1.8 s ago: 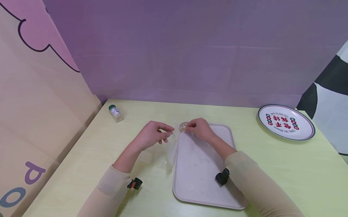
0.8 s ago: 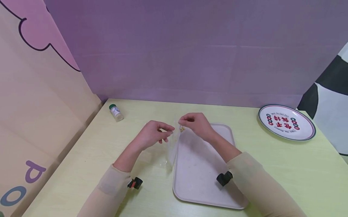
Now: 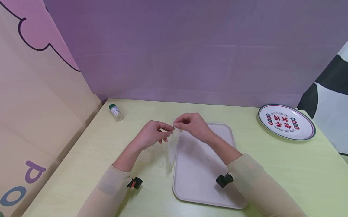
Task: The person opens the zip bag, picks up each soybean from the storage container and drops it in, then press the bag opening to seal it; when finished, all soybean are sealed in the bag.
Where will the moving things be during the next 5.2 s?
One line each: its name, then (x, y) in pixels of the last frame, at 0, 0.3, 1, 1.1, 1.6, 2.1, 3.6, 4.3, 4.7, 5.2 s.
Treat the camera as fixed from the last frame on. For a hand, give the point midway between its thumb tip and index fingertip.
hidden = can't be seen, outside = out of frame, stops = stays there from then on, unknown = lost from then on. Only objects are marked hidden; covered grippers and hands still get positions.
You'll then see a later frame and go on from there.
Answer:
right hand: (181, 125) (181, 126) (183, 122) (184, 120) (189, 121) (189, 125) (191, 129) (191, 128) (189, 127) (188, 124)

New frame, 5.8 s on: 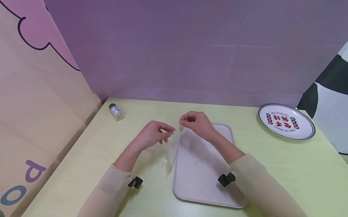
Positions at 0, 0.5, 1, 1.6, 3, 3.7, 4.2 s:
soybean: (180, 122) (176, 127) (175, 129) hidden hidden hidden hidden
right hand: (186, 122) (183, 128) (182, 129) (189, 117) (197, 124) stops

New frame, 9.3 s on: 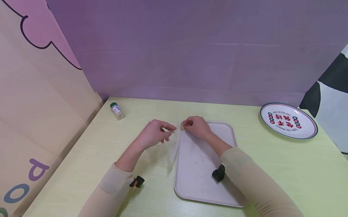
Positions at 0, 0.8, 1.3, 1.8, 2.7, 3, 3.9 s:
soybean: hidden (185, 126) (183, 123) (183, 119) (177, 126) (176, 127) hidden
right hand: (191, 126) (191, 126) (190, 123) (190, 120) (184, 125) (184, 127) (192, 122)

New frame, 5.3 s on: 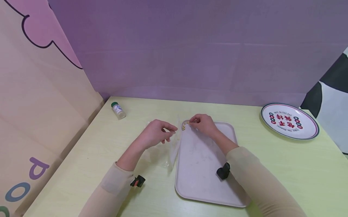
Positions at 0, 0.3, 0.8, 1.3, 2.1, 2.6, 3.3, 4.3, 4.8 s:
soybean: hidden hidden (189, 125) (189, 123) (184, 121) (182, 121) (177, 128) hidden hidden
right hand: (196, 122) (196, 124) (196, 124) (195, 123) (190, 121) (188, 122) (185, 128) (191, 123) (191, 125)

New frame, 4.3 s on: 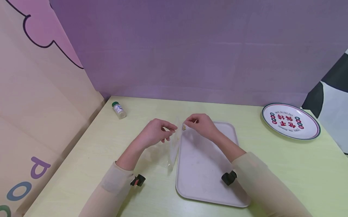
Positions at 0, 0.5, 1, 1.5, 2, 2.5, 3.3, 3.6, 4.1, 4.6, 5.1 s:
right hand: (191, 123) (192, 125) (191, 127) (191, 128) (191, 128) (191, 129) (191, 127) (191, 124) (191, 121) (188, 122) (185, 127)

